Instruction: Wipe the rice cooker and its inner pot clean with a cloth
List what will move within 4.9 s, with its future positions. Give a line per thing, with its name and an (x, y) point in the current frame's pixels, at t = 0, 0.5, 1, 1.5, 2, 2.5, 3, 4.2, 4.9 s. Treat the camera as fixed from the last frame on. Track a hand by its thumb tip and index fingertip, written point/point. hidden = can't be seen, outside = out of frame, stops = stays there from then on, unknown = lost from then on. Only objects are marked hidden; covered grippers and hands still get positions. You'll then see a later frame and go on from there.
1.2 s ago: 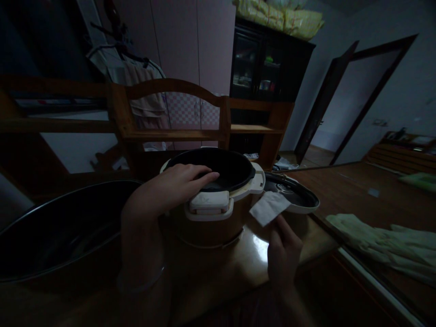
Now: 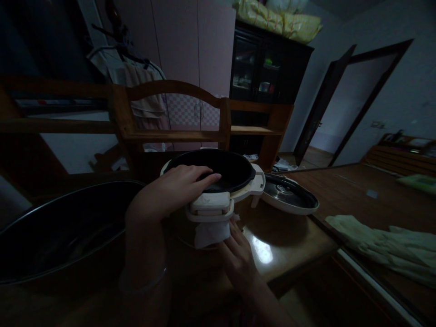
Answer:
white cloth: (212, 234) (186, 228) (193, 237) (197, 247) (200, 251) (241, 256) (258, 257) (255, 260) (262, 228)
rice cooker body with white rim: (211, 195) (211, 195) (211, 195) (211, 195) (211, 195) (211, 195) (209, 194) (223, 203) (225, 201)
left hand: (213, 181)/(218, 174) (212, 181)/(219, 175) (212, 181)/(218, 174) (212, 180)/(218, 175) (215, 179)/(218, 175) (224, 184)/(226, 179) (260, 199)/(245, 187) (273, 204)/(251, 191) (273, 197)/(252, 195)
right hand: (221, 245)/(208, 234) (205, 246)/(191, 237) (206, 258)/(194, 247) (206, 271)/(198, 259) (212, 276)/(200, 263) (260, 269)/(245, 253) (277, 264)/(265, 248) (277, 275)/(265, 259) (258, 250)/(254, 223)

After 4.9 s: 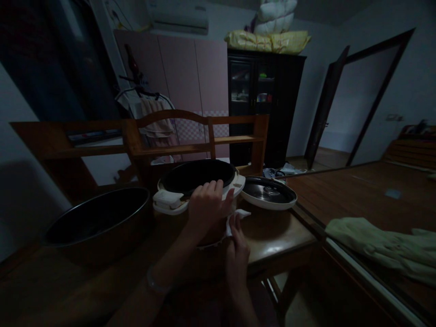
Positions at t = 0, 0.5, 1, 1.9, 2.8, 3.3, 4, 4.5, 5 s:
white cloth: (236, 221) (236, 218) (233, 217) (241, 221) hidden hidden (245, 223) (243, 225) (200, 241)
inner pot, gold with black lining: (101, 225) (101, 225) (101, 225) (101, 225) (101, 225) (105, 228) (111, 232) (109, 241) (111, 247)
left hand: (231, 190)/(221, 191) (229, 184)/(224, 189) (230, 183)/(224, 188) (231, 183)/(225, 187) (88, 231)/(79, 224) unknown
right hand: (232, 240)/(229, 216) (233, 233)/(230, 215) (222, 235)/(230, 210) (239, 226)/(237, 218) unknown

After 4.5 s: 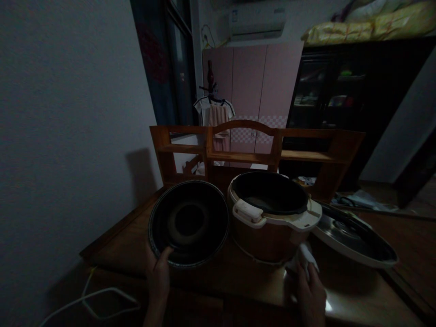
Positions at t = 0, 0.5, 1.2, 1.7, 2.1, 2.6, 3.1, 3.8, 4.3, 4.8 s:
white cloth: (304, 260) (263, 261) (188, 266) (185, 271) (212, 259) (211, 257) (214, 257) (236, 264) (231, 273) (212, 240)
inner pot, gold with black lining: (189, 223) (188, 228) (192, 226) (193, 228) (194, 230) (194, 229) (192, 231) (177, 217) (168, 218) (161, 231)
left hand: (171, 240)/(155, 228) (166, 248)/(152, 235) (169, 251)/(163, 242) (169, 256)/(157, 247) (169, 258)/(157, 247) (167, 254)/(155, 245) (166, 256)/(141, 249) (184, 252)/(182, 249) (171, 249)/(163, 257) (153, 275)/(148, 264)
right hand: (298, 264)/(297, 263) (244, 275)/(247, 261) (203, 284)/(189, 271) (196, 294)/(182, 272) (226, 270)/(207, 264) (220, 279)/(204, 263) (201, 287)/(191, 274) (251, 248)/(249, 248) (244, 255)/(231, 255) unknown

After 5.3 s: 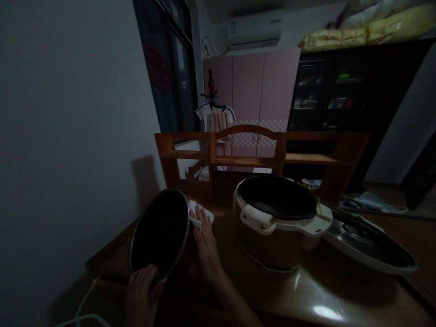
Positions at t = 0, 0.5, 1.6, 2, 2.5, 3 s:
white cloth: (200, 215) (197, 227) (202, 231) (208, 224) (182, 214) (172, 225)
inner pot, gold with black lining: (167, 236) (166, 235) (152, 241) (158, 240) (153, 247) hidden
left hand: (164, 282)/(159, 270) (161, 276)/(155, 266) (147, 280)/(149, 277) (157, 280)/(157, 274) (161, 295)/(161, 284) unknown
right hand: (197, 229)/(194, 213) (195, 245)/(193, 225) (204, 249)/(203, 229) (212, 238)/(209, 217) (185, 227)/(178, 212) (172, 246)/(163, 228)

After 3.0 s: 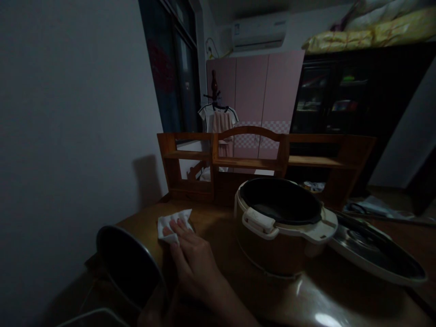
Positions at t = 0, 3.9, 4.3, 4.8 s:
white cloth: (173, 226) (229, 219) (209, 215) (205, 214)
right hand: (172, 248)/(164, 230) (241, 230)/(233, 222) (216, 228)/(208, 217) (210, 230)/(200, 219)

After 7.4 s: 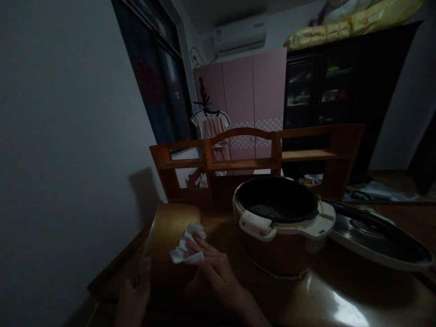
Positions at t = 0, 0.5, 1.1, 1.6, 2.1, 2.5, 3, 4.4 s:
white cloth: (188, 245) (205, 263) (210, 202) (185, 217) (189, 222) (196, 220) (209, 218) (246, 268)
inner pot, gold with black lining: (170, 245) (164, 248) (177, 245) (177, 241) (179, 243) (178, 243) (181, 242) (191, 242)
left hand: (149, 257)/(148, 263) (139, 260)/(140, 266) (156, 256)/(156, 266) (159, 248)/(159, 257) (166, 250)/(165, 264) (173, 251)/(170, 274) (183, 249)/(181, 267) (204, 260)/(200, 257)
right hand: (202, 260)/(187, 253) (215, 262)/(211, 260) (217, 214)/(212, 205) (190, 240)/(183, 228) (188, 249)/(189, 221) (197, 233)/(197, 213) (206, 228)/(203, 214) (254, 272)/(247, 265)

